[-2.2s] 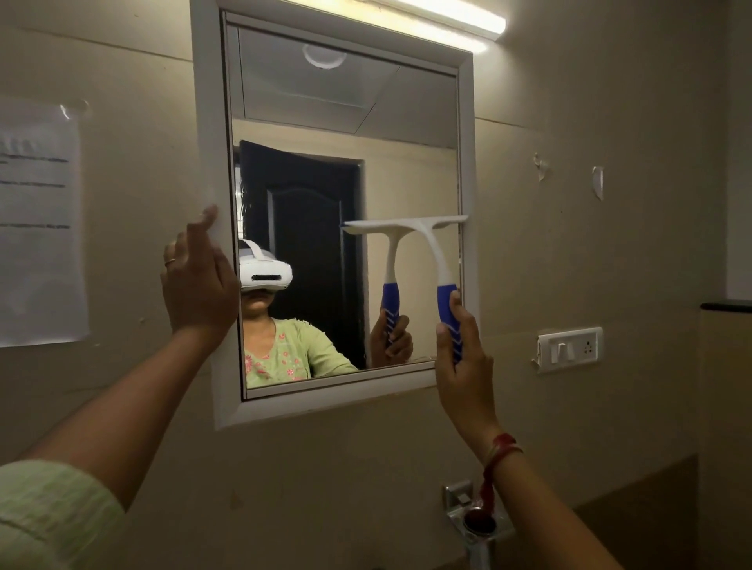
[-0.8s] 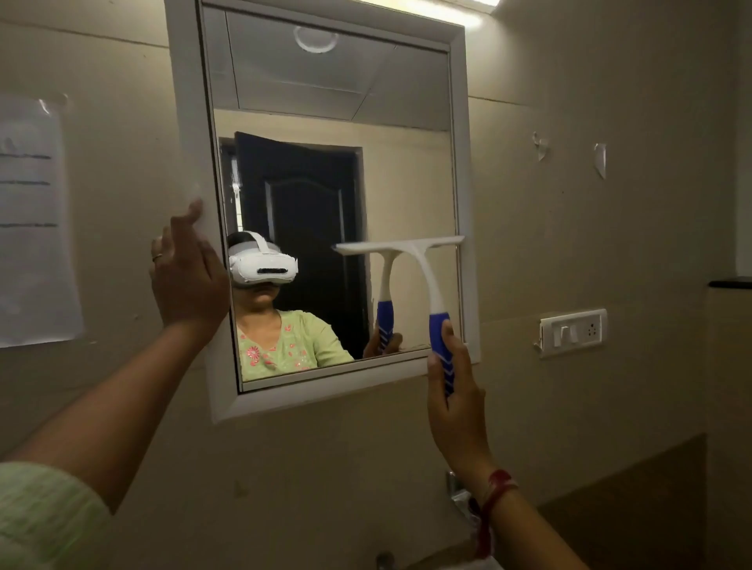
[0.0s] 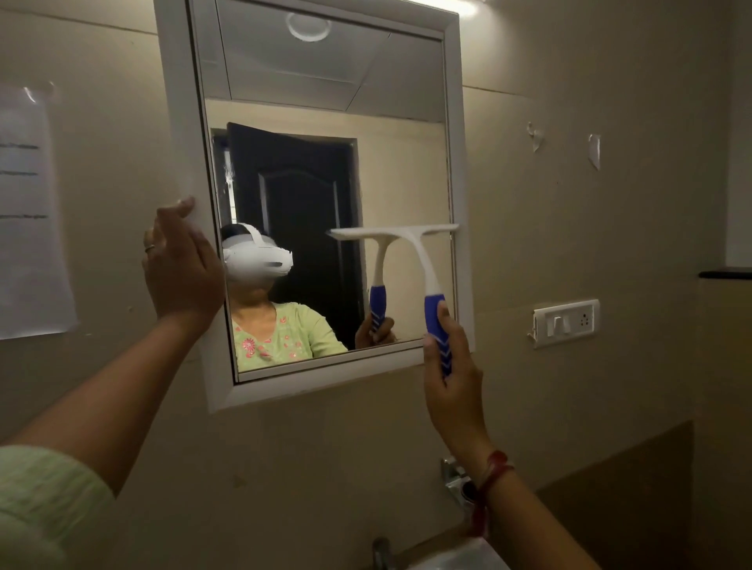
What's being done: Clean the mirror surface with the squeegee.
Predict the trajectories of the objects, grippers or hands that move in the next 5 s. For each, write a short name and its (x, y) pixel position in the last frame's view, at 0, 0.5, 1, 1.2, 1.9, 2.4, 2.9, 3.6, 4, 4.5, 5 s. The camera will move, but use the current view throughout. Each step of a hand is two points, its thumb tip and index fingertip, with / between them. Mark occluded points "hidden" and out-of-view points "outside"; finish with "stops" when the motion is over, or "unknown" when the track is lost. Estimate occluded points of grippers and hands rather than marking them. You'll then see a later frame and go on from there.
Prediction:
white squeegee with blue handle: (431, 282) (432, 304) (429, 308) (427, 304) (432, 357) (434, 366) (438, 380) (437, 362) (442, 385) (447, 399) (423, 268)
right hand: (424, 343)/(436, 303) (427, 369)/(436, 331) (424, 374)/(438, 334) (421, 368)/(435, 327) (428, 429)/(442, 387) (429, 439)/(442, 398) (432, 453)/(443, 411) (432, 435)/(445, 391) (439, 461)/(454, 413) (450, 474)/(459, 418) (424, 341)/(441, 295)

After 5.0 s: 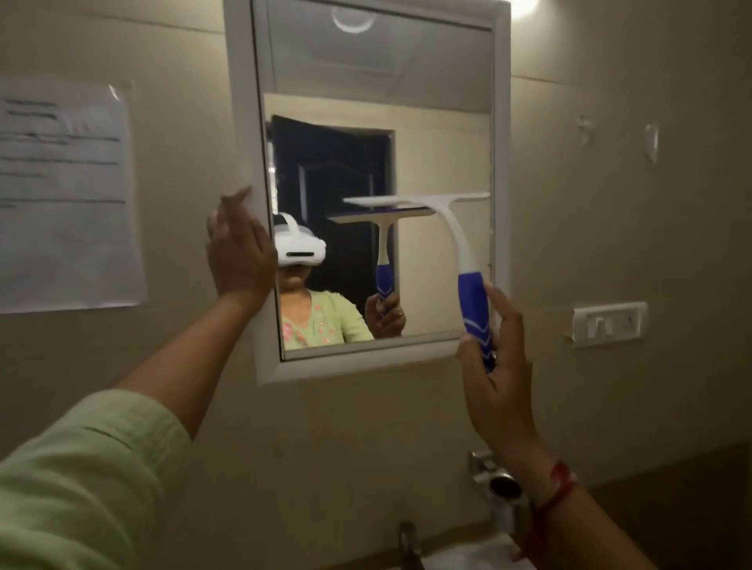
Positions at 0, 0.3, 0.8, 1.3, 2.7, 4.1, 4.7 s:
white squeegee with blue handle: (466, 261) (406, 129) (364, 66) (354, 50) (355, 125) (363, 280) (371, 351)
right hand: (465, 332)/(484, 288) (407, 203)/(423, 155) (356, 126)/(381, 78) (341, 107)/(369, 61) (340, 191)/(367, 134) (350, 357)/(371, 311) (358, 438)/(382, 381)

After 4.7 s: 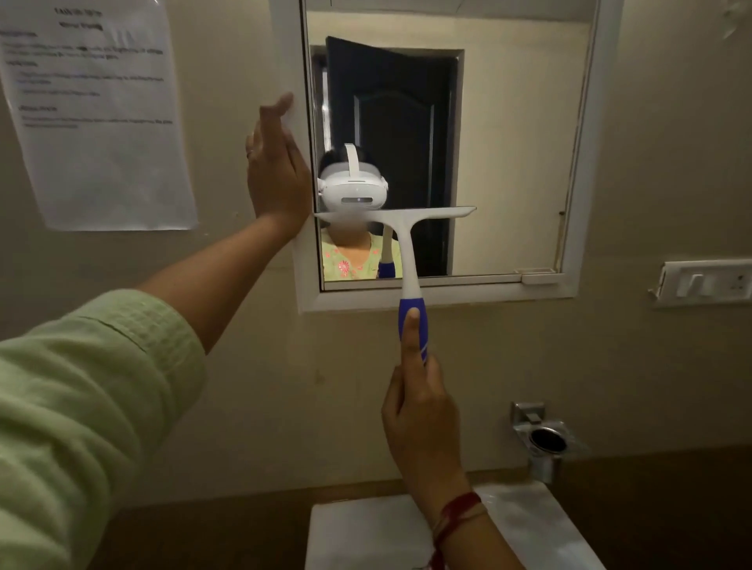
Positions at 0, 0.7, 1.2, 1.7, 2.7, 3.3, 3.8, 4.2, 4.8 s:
white squeegee with blue handle: (410, 282) (409, 317) (410, 331) (412, 340) (526, 118) outside outside outside (511, 36)
right hand: (391, 370)/(420, 314) (385, 405)/(413, 349) (387, 416)/(415, 361) (385, 432)/(414, 369) (506, 205)/(539, 144) outside outside outside (487, 123)/(532, 50)

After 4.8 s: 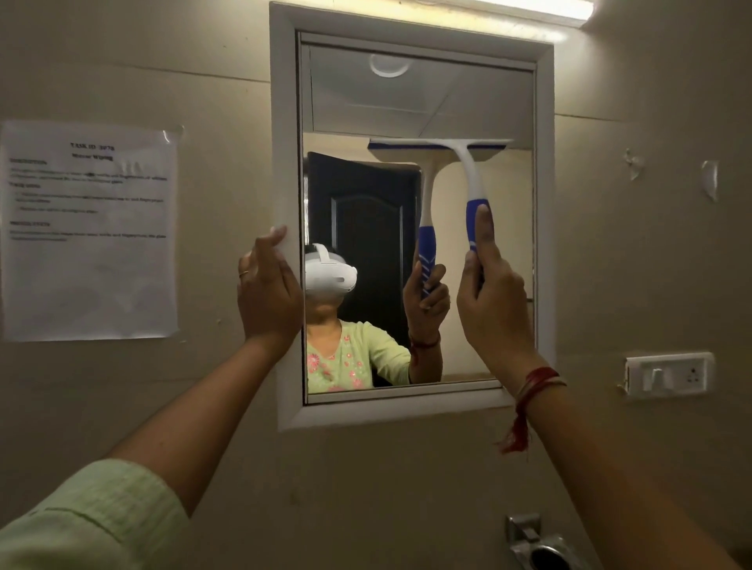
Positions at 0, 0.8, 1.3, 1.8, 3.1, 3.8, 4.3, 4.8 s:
white squeegee with blue handle: (476, 194) (475, 285) (476, 343) (473, 420) (515, 394) (536, 114) (517, 109) (513, 130)
right hand: (461, 254)/(493, 206) (461, 354)/(488, 308) (462, 421)/(485, 373) (461, 508)/(486, 455) (518, 487)/(533, 427) (535, 176)/(552, 128) (513, 160)/(530, 115) (506, 180)/(530, 134)

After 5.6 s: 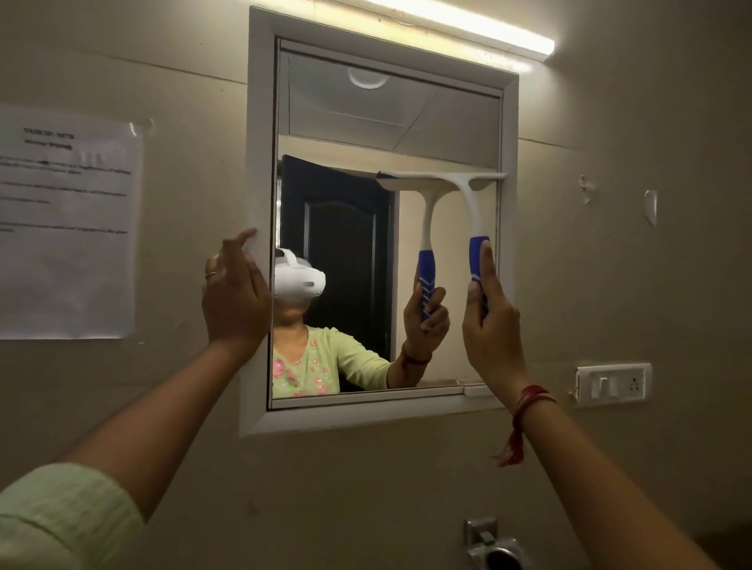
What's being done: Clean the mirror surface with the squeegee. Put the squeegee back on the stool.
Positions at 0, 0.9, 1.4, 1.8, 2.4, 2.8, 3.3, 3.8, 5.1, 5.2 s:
white squeegee with blue handle: (478, 228) (473, 324) (470, 371) (467, 410) (474, 462) (478, 464) (480, 401) (460, 421) outside outside
left hand: (245, 255)/(248, 232) (242, 257)/(247, 234) (242, 255)/(246, 231) (241, 257)/(245, 233) (239, 256)/(243, 234) (240, 254)/(242, 233) (237, 256)/(243, 233) (210, 340)/(200, 306) unknown
right hand: (469, 283)/(491, 242) (463, 389)/(481, 348) (457, 446)/(479, 406) (451, 486)/(473, 444) (464, 554)/(482, 497) (474, 551)/(488, 492) (482, 491)/(500, 437) (467, 528)/(483, 460) outside outside

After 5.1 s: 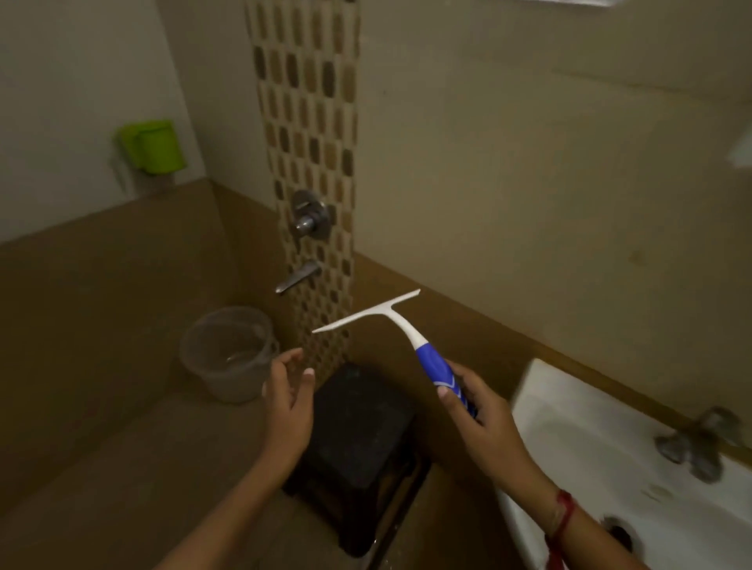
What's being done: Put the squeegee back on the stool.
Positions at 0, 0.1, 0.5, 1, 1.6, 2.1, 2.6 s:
white squeegee with blue handle: (415, 337) (392, 346) (361, 361) (370, 387) (362, 384) (361, 411) (359, 412)
left hand: (308, 369)/(304, 348) (294, 383)/(291, 363) (298, 409)/(296, 396) (310, 435)/(311, 424) (315, 447)/(315, 436) (314, 461)/(315, 447) (325, 461)/(325, 449)
right hand: (439, 388)/(434, 359) (418, 390)/(413, 365) (375, 393)/(376, 378) (370, 408)/(372, 406) (360, 402)/(366, 401) (356, 443)/(366, 438) (354, 444)/(365, 432)

